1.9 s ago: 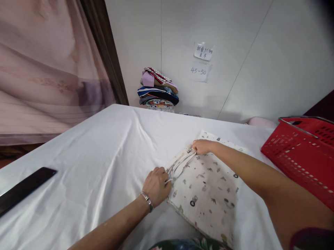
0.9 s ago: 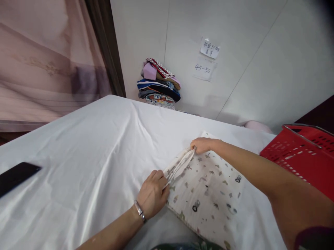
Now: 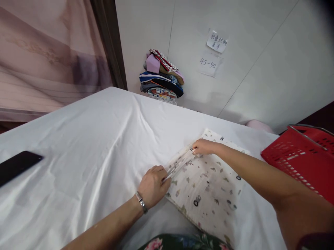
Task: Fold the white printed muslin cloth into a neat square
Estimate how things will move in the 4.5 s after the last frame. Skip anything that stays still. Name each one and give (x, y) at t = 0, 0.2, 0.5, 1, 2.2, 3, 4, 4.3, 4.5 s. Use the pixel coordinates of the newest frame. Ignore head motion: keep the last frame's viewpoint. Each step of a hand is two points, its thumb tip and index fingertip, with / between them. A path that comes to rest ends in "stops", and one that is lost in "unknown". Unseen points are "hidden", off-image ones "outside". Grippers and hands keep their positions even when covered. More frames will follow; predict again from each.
white printed muslin cloth: (208, 185) (206, 184) (207, 184) (206, 184) (204, 179) (204, 174) (202, 172) (203, 173) (204, 174)
left hand: (169, 178)/(165, 185) (169, 178)/(165, 184) (169, 178)/(165, 184) (169, 177)/(166, 184) (163, 175)/(166, 170) stops
right hand: (195, 154)/(197, 154) (192, 154)/(194, 154) (194, 153)/(194, 153) (195, 153)/(194, 151) (202, 138)/(199, 141) (206, 134)/(206, 129) (198, 139)/(201, 134) (194, 158)/(196, 148) (197, 165)/(200, 154)

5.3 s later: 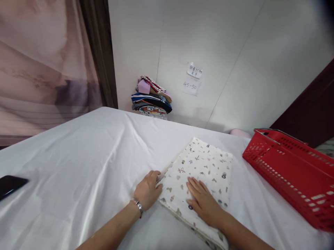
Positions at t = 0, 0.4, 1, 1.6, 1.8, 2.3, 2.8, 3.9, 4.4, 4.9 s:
white printed muslin cloth: (197, 182) (200, 181) (202, 180) (201, 183) (201, 184) (202, 188) (206, 197) (210, 165) (208, 168) (208, 168)
left hand: (159, 184)/(161, 176) (159, 182)/(161, 174) (161, 180)/(159, 175) (162, 177)/(165, 167) (163, 181)/(168, 174) (162, 181)/(168, 175) (152, 205)/(166, 197) (198, 136)/(195, 140) (195, 141)/(192, 143) (196, 140)/(193, 142)
right hand: (190, 201)/(186, 183) (215, 231)/(205, 210) outside/(212, 227) (223, 249)/(212, 226) outside/(213, 228) (222, 241)/(211, 225) outside/(226, 248) (232, 156)/(230, 155) (229, 163)/(234, 159) (227, 159)/(231, 155)

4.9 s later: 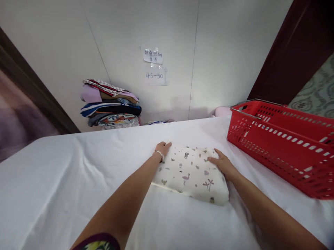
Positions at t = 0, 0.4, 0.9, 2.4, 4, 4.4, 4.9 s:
white printed muslin cloth: (191, 174) (189, 176) outside (177, 223) (173, 191) (174, 198) (177, 206)
left hand: (171, 143)/(168, 147) (146, 151)/(148, 148) outside (158, 180)/(153, 173) (135, 231)/(132, 200) (134, 232)/(131, 211) (136, 220)/(133, 209)
right hand: (208, 157)/(214, 148) (226, 184)/(232, 151) outside (214, 206)/(223, 181) (210, 214)/(210, 181) (211, 208)/(215, 181) (205, 184)/(211, 168)

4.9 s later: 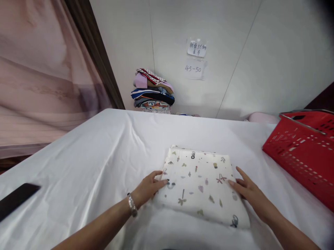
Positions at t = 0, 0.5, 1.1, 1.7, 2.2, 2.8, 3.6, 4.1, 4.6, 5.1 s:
left hand: (169, 180)/(164, 174) (170, 167)/(165, 161) (173, 162)/(173, 158) (174, 147)/(170, 151) (178, 151)/(179, 144) (179, 146)/(177, 146) (180, 145)/(176, 144) (179, 144)/(175, 139) (177, 145)/(175, 139) (177, 153)/(173, 138)
right hand: (231, 177)/(237, 167) (221, 161)/(231, 150) (231, 184)/(231, 164) (224, 158)/(228, 149) (213, 157)/(209, 153) (212, 155)/(210, 154) (211, 154)/(210, 149) (203, 166)/(201, 154) stops

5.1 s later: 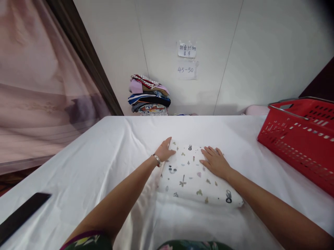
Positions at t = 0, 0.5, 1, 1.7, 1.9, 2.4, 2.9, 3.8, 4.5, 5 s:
white printed muslin cloth: (195, 174) (195, 174) (195, 174) (192, 170) (184, 164) (186, 161) (189, 164) (186, 163) stops
left hand: (175, 152)/(171, 138) (182, 151)/(177, 141) (177, 154)/(172, 146) (166, 152)/(163, 143) (165, 138)/(163, 132) (188, 192)/(188, 173) (169, 190)/(181, 174) (167, 191)/(170, 178) (167, 194)/(175, 179) (168, 195)/(179, 180)
right hand: (202, 161)/(201, 151) (201, 160)/(201, 150) (213, 153)/(212, 146) (209, 161)/(209, 156) (207, 166)/(208, 166) (212, 162)/(212, 168) (218, 167)/(215, 157) (214, 183)/(212, 179) (221, 182)/(221, 182) (216, 175)/(213, 165)

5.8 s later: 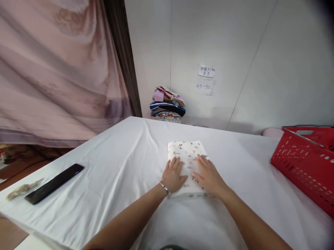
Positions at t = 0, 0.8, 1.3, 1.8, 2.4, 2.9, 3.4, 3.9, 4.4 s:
white printed muslin cloth: (188, 167) (188, 167) (188, 167) (188, 167) (188, 167) (188, 167) (186, 161) (175, 162) (174, 161)
left hand: (186, 176)/(184, 164) (188, 153)/(183, 145) (179, 148)/(172, 143) (179, 142)/(174, 138) (172, 178)/(171, 161) (163, 181)/(169, 168) (179, 182)/(192, 174) (144, 164)/(150, 158) (163, 188)/(164, 175)
right hand: (196, 174)/(196, 161) (189, 152)/(193, 145) (192, 150)/(198, 145) (193, 153)/(201, 148) (193, 157)/(198, 152) (185, 179)/(188, 168) (202, 170)/(203, 162) (200, 174)/(196, 174) (203, 160)/(204, 163)

